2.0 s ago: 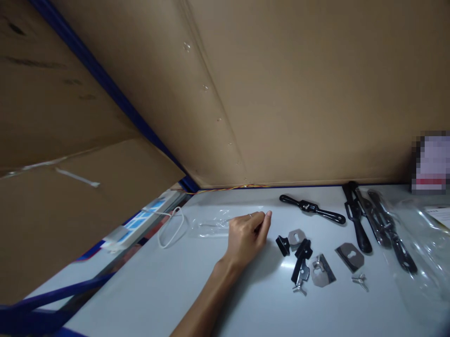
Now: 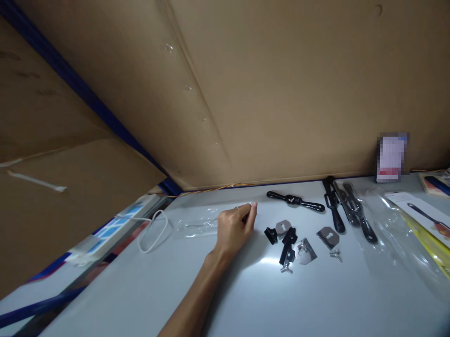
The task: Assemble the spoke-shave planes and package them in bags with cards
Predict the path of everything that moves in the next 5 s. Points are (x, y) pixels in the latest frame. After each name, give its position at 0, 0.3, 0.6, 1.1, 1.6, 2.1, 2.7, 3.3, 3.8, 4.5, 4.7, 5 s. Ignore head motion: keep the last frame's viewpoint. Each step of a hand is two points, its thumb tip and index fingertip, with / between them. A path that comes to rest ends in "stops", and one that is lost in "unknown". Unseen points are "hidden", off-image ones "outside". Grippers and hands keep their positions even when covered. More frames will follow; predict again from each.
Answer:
black spokeshave body: (333, 203) (333, 203) (333, 203) (333, 203) (333, 203) (333, 203) (333, 203) (334, 193) (334, 196) (290, 203) (290, 209) (287, 209)
left hand: (255, 204)/(243, 226) (254, 204)/(244, 225) (249, 204)/(252, 199) (228, 208)/(231, 200) (229, 204)/(230, 197) (233, 200)/(237, 194) (238, 202)/(241, 197) (229, 206)/(236, 193) (228, 207)/(223, 196) (271, 211)/(273, 185) (278, 216)/(283, 200) (279, 215)/(272, 208)

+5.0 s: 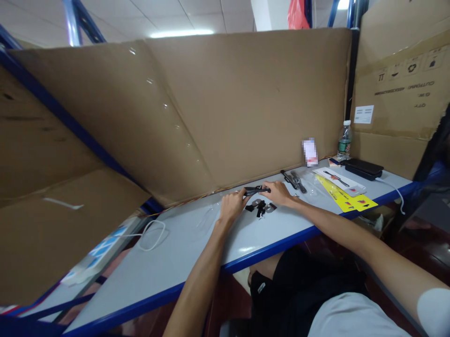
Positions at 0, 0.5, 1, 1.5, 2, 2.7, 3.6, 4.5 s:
black spokeshave body: (255, 190) (244, 190) (249, 193) (250, 194) (251, 194) (251, 196) (263, 216) (259, 209)
slotted steel blade: (271, 208) (271, 208) (271, 208) (271, 208) (271, 208) (273, 205) (273, 172) (256, 205)
silver thumb screw: hidden hidden (269, 204) (270, 205) (274, 189) hidden hidden hidden
left hand: (250, 194)/(245, 194) (242, 193)/(237, 203) (245, 194)/(241, 206) (246, 195)/(241, 207) (246, 195)/(240, 207) (244, 196)/(240, 206) (260, 217)/(250, 221) (258, 214)/(249, 218)
right hand: (259, 193)/(262, 190) (268, 196)/(263, 196) (270, 212)/(265, 206) (273, 210)/(270, 205) (278, 197)/(275, 197) (277, 212)/(273, 206) (268, 175)/(274, 175) (258, 205)/(257, 203)

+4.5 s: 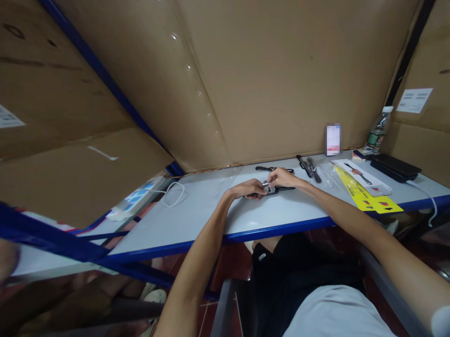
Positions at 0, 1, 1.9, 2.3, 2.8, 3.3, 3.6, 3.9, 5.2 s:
slotted steel blade: (267, 187) (269, 187) (271, 168) (271, 182) (268, 186) stops
left hand: (268, 196)/(259, 198) (269, 194)/(262, 194) (269, 195)/(264, 194) (269, 194)/(264, 194) (270, 193)/(264, 194) (270, 193)/(262, 194) (269, 193)/(263, 193) (269, 194)/(263, 193) (271, 184)/(260, 192)
right hand: (268, 187)/(268, 185) (269, 187)/(267, 184) (273, 173)/(270, 166) (269, 179)/(269, 181) (268, 186)/(268, 185) (271, 186)/(270, 186) (272, 186)/(271, 187) (271, 181)/(270, 182) (275, 181)/(268, 180)

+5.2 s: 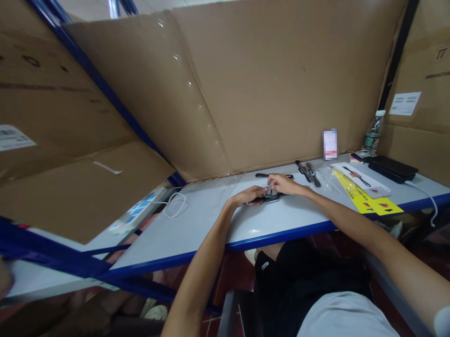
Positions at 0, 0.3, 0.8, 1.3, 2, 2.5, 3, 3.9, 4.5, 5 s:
right hand: (275, 186)/(268, 186) (274, 188)/(268, 189) (274, 189)/(274, 192) (273, 191)/(273, 193) (292, 180)/(291, 179) (292, 186)/(291, 186) (294, 182)/(293, 180) (277, 187)/(275, 184) (273, 180)/(274, 179) (270, 185)/(270, 181)

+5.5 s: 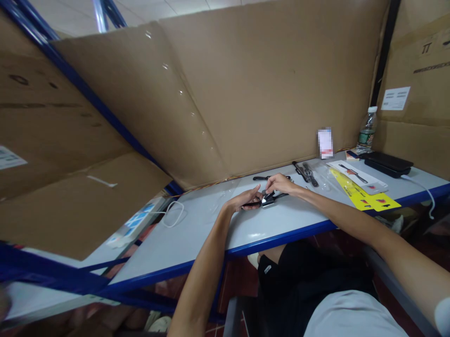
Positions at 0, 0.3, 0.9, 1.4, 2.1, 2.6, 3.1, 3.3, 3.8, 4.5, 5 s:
silver thumb screw: hidden hidden hidden (288, 179) (264, 195) stops
left hand: (262, 184)/(262, 203) (262, 185)/(262, 203) (268, 197)/(261, 203) (269, 201)/(261, 204) (268, 200)/(261, 204) (266, 201)/(261, 203) (264, 202)/(259, 204) (265, 201)/(260, 204) (264, 201)/(263, 205) (268, 197)/(263, 205) (268, 196)/(262, 204)
right hand: (266, 192)/(265, 190) (267, 194)/(265, 192) (292, 178)/(290, 178) (290, 182)/(289, 179) (266, 196)/(265, 197) (265, 195)/(264, 199) (267, 195)/(264, 199) (266, 195)/(263, 196) (266, 196)/(266, 197) (267, 194)/(269, 196) (268, 198)/(268, 198)

